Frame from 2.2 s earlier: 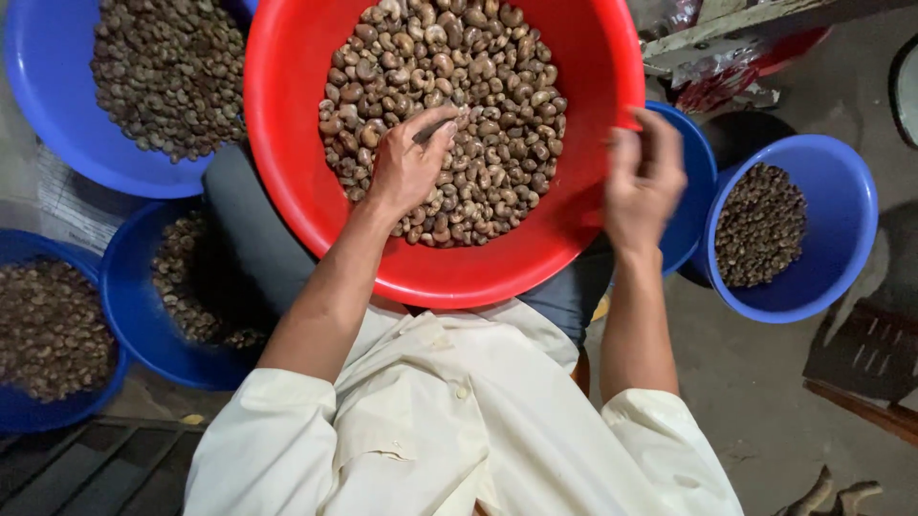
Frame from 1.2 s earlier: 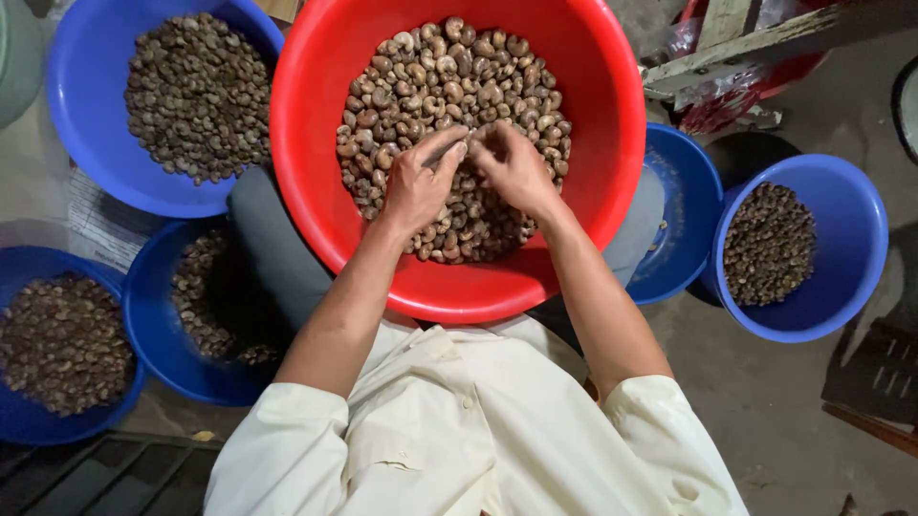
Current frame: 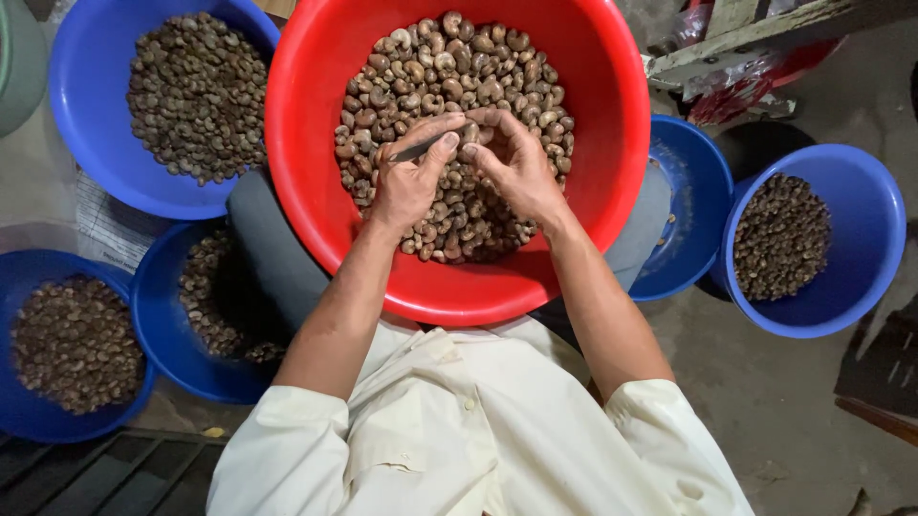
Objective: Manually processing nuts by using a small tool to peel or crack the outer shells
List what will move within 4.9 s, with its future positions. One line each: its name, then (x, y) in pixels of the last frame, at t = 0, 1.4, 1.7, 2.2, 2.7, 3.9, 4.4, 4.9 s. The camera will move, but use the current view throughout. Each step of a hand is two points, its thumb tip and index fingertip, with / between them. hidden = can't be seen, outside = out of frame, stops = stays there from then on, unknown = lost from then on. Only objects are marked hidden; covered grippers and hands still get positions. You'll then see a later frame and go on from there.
brown cashew nut: (470, 133) (480, 123) (476, 126) (469, 136) (471, 137) (477, 137) (469, 137) (489, 124)
right hand: (472, 149)/(472, 118) (487, 135)/(480, 106) (476, 143)/(476, 108) (471, 154)/(466, 119) (488, 136)/(464, 124) (493, 131)/(470, 121) (484, 136)/(465, 125) (500, 122)/(485, 119)

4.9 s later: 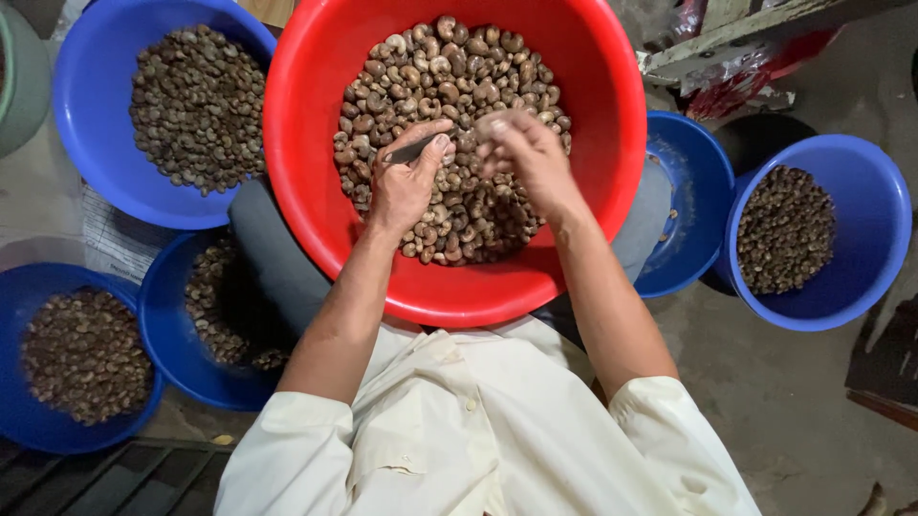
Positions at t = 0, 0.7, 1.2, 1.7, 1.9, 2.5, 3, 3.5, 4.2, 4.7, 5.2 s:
small dark peeling knife: (410, 151) (421, 148) (425, 150) (429, 148) (430, 148) (416, 152) (418, 154) (416, 154) (406, 151) stops
right hand: (497, 123)/(483, 121) (687, 226)/(677, 224) (661, 162)/(668, 144) (478, 183)/(480, 161) (472, 177)/(478, 161) (462, 149)/(461, 115) (463, 148)/(461, 118) (459, 157)/(461, 123) (469, 149)/(463, 134) (471, 139)/(452, 127) (482, 126)/(465, 118)

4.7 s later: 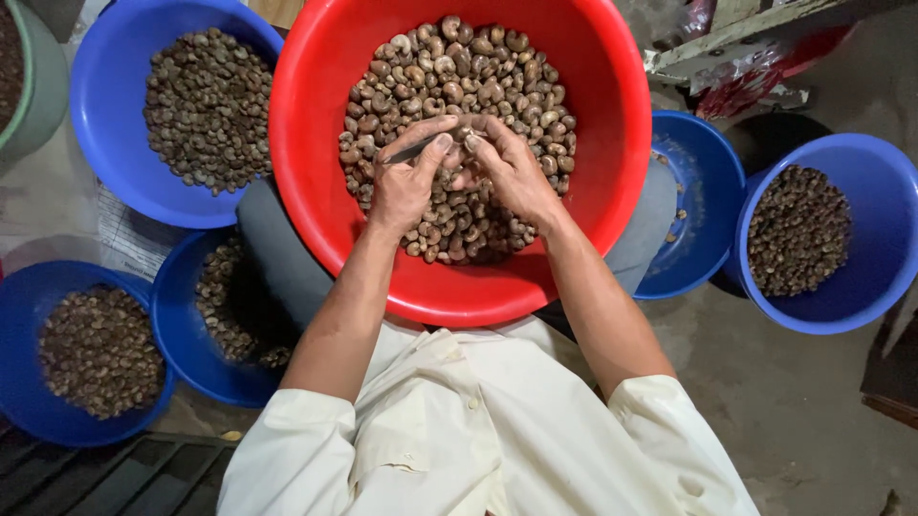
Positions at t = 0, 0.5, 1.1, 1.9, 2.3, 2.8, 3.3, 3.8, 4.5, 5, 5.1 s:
small dark peeling knife: (410, 151) (409, 152) (410, 154) (420, 229) (419, 212) (402, 154) (399, 140) (410, 146) (404, 160) stops
left hand: (447, 141)/(457, 128) (450, 138)/(461, 124) (443, 145)/(452, 131) (455, 223)/(459, 207) (457, 202)/(462, 184) (440, 147)/(446, 130) (422, 133)/(429, 113) (438, 138)/(449, 123) (442, 148)/(456, 134) stops
right hand: (474, 138)/(456, 126) (486, 125)/(469, 117) (702, 228)/(700, 226) (709, 229)/(735, 214) (652, 249)/(665, 231) (565, 246)/(564, 225) (455, 165)/(445, 124) (465, 159)/(458, 150) (475, 149)/(461, 128) (475, 152)/(468, 129) (476, 152)/(469, 129)

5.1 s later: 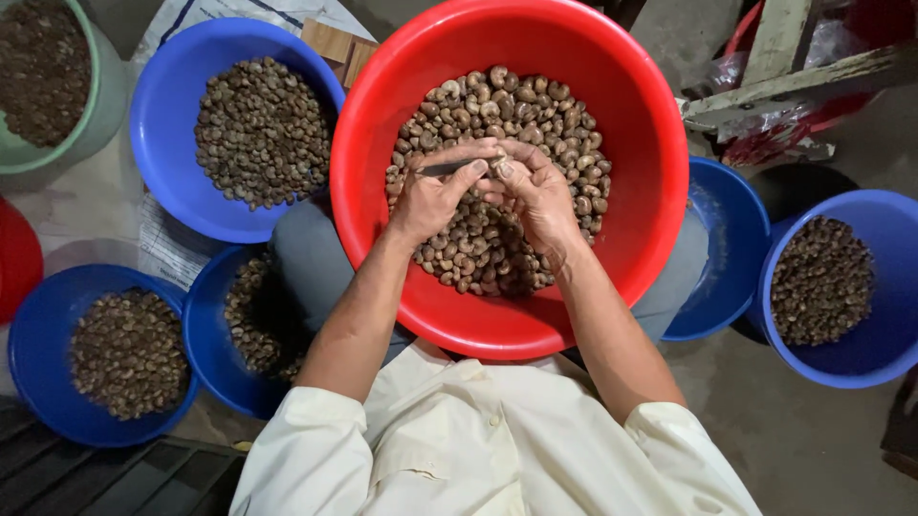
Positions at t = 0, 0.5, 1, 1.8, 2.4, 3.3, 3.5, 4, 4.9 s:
brown cashew nut: (498, 166) (504, 156) (500, 162) (583, 148) hidden hidden hidden hidden hidden
brown cashew nut: hidden hidden hidden hidden hidden (476, 179) (491, 164) stops
left hand: (483, 158)/(495, 146) (481, 158)/(491, 146) (484, 162)/(496, 151) (471, 158)/(478, 142) (465, 151)/(471, 132) (464, 153)/(470, 135) (483, 162)/(492, 151) stops
right hand: (506, 166)/(500, 146) (515, 162)/(505, 149) (500, 170)/(505, 158) (580, 154)/(591, 134) (716, 208)/(733, 189) (479, 189)/(482, 180) (493, 170)/(500, 155) (490, 169)/(498, 147) (492, 171)/(499, 147)

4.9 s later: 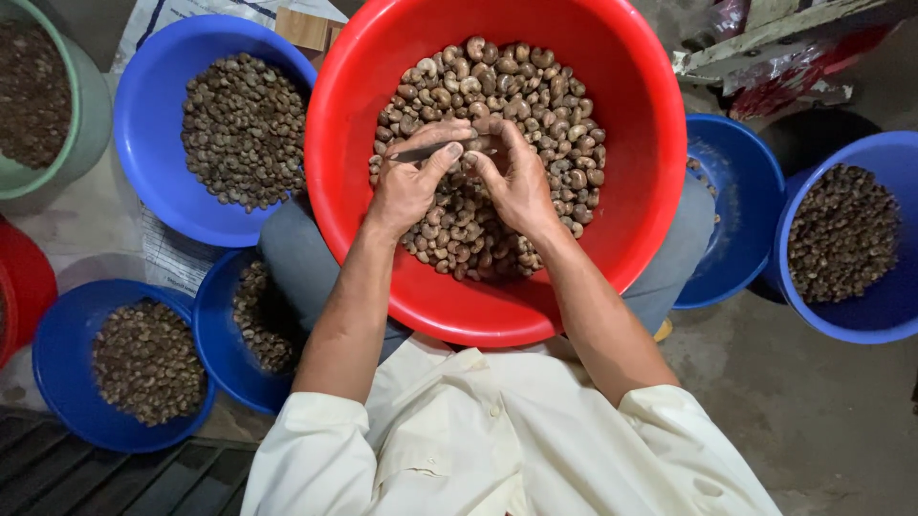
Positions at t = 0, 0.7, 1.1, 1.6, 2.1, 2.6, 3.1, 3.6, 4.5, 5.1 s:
left hand: (458, 144)/(468, 133) (460, 142)/(470, 129) (439, 138)/(444, 120) (446, 140)/(453, 122) (443, 143)/(448, 124) (448, 141)/(455, 120) (460, 148)/(472, 135) stops
right hand: (472, 153)/(477, 126) (489, 141)/(476, 129) (601, 124)/(602, 102) (721, 183)/(735, 160) (466, 191)/(456, 174) (474, 155)/(469, 153) (476, 148)/(471, 130) (476, 154)/(474, 126) (476, 147)/(488, 121) (466, 154)/(477, 122)

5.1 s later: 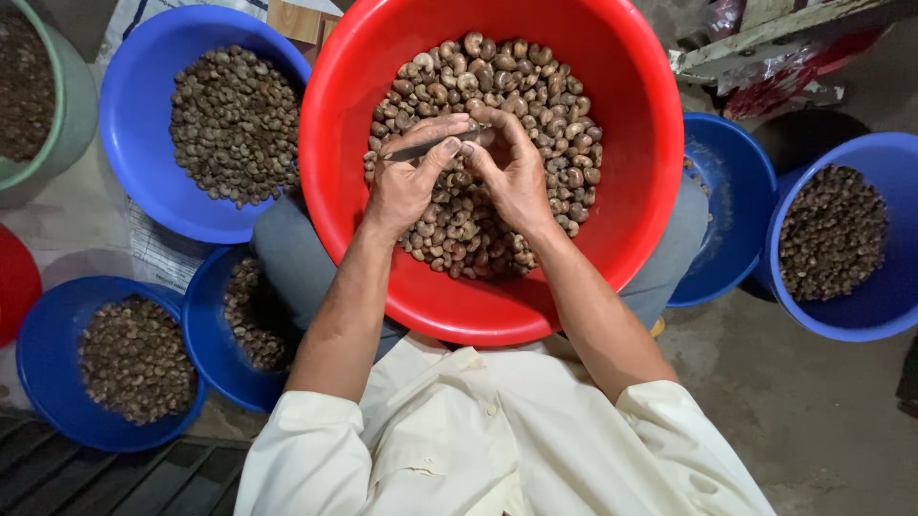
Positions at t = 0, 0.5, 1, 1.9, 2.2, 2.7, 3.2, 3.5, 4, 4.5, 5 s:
right hand: (465, 147)/(475, 113) (468, 144)/(478, 116) (481, 142)/(476, 112) (481, 138)/(473, 107) (481, 137)/(473, 106) (481, 135)/(472, 108) (478, 138)/(470, 114) stops

